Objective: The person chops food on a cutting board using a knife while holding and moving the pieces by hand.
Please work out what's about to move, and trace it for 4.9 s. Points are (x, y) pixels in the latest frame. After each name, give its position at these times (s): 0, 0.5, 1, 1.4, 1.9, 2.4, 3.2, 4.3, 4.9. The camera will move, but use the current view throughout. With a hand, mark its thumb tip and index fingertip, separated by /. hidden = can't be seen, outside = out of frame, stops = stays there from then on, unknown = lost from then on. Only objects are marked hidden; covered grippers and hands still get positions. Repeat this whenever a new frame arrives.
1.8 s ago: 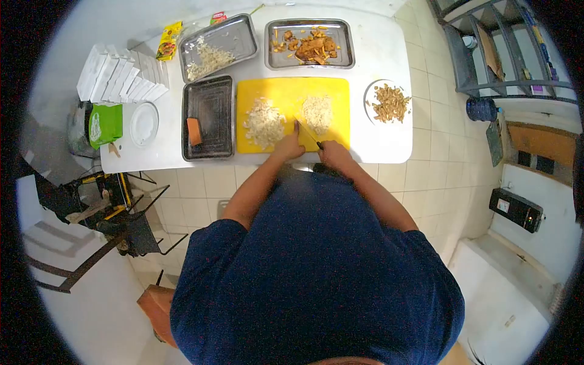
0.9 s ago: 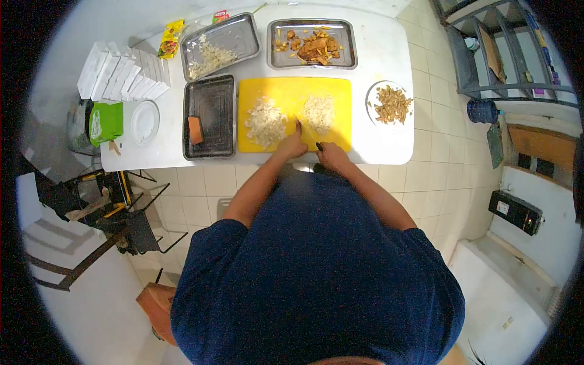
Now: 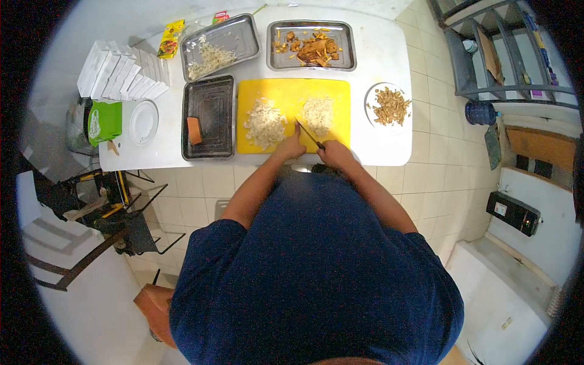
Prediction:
left hand: (303, 149)/(292, 122) (305, 148)/(292, 123) (302, 148)/(292, 122) (300, 146)/(293, 122) (299, 146)/(294, 122) (300, 146)/(293, 122) (299, 151)/(299, 145) (301, 149)/(301, 139) (300, 136)/(303, 137)

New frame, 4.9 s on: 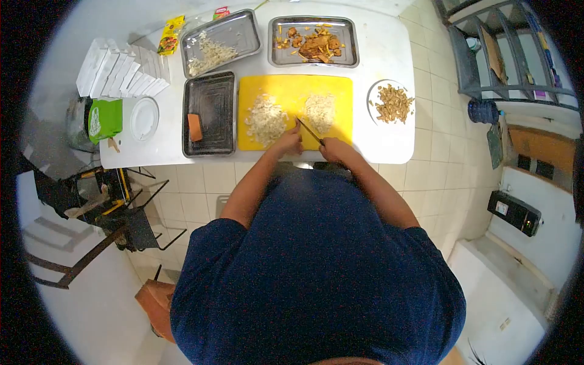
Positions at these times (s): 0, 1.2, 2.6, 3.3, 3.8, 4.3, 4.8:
black-handled kitchen knife: (313, 134) (313, 134) (315, 131) (320, 134) (323, 138) (324, 140) (319, 135)
left hand: (301, 133)/(304, 134) (300, 137)/(299, 123) (299, 141)/(296, 118) (298, 132)/(299, 117) (300, 124)/(299, 117) (302, 123)/(301, 122) (300, 134)/(301, 122)
right hand: (320, 148)/(324, 148) (320, 148)/(328, 150) (325, 146)/(332, 148) (328, 149)/(335, 151) (330, 153)/(338, 156) (331, 153)/(340, 156) (328, 149)/(336, 150)

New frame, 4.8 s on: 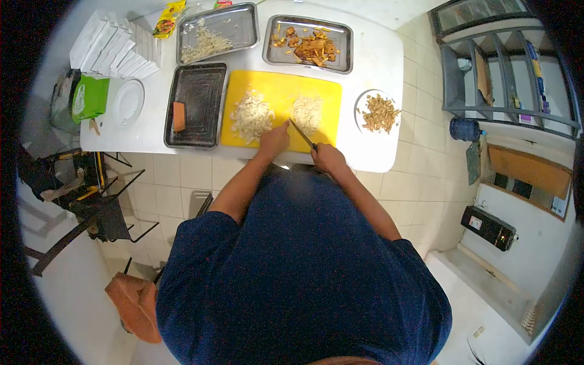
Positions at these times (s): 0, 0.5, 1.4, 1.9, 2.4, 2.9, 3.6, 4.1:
left hand: (285, 134)/(288, 123) (285, 142)/(288, 122) (286, 144)/(286, 121) (286, 145)/(287, 122) (285, 145)/(285, 122) (284, 145)/(286, 122) stops
right hand: (313, 152)/(320, 154) (312, 149)/(318, 149) (309, 149)/(316, 151) (306, 153)/(313, 154) (305, 152)/(313, 153) (306, 145)/(312, 147) (306, 152)/(312, 152) (303, 147)/(309, 148)

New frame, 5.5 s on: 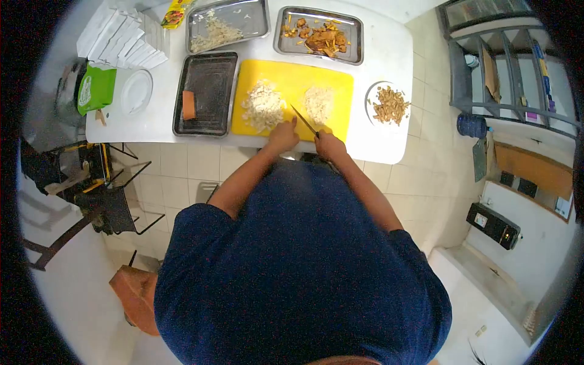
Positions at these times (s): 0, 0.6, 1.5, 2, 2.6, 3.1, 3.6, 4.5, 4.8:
black-handled kitchen knife: (307, 124) (306, 124) (315, 121) (311, 119) (309, 119) (309, 118) (308, 119) (309, 110) (309, 118)
left hand: (295, 135)/(293, 118) (288, 128)/(285, 115) (287, 130)/(294, 108) stops
right hand: (316, 140)/(323, 141) (314, 139)/(319, 139) (321, 137)/(327, 139) (323, 137)/(324, 138) (321, 135)/(323, 137) (320, 135)/(322, 136) (319, 136)/(320, 136) (319, 128)/(322, 130) (319, 134)/(325, 136)

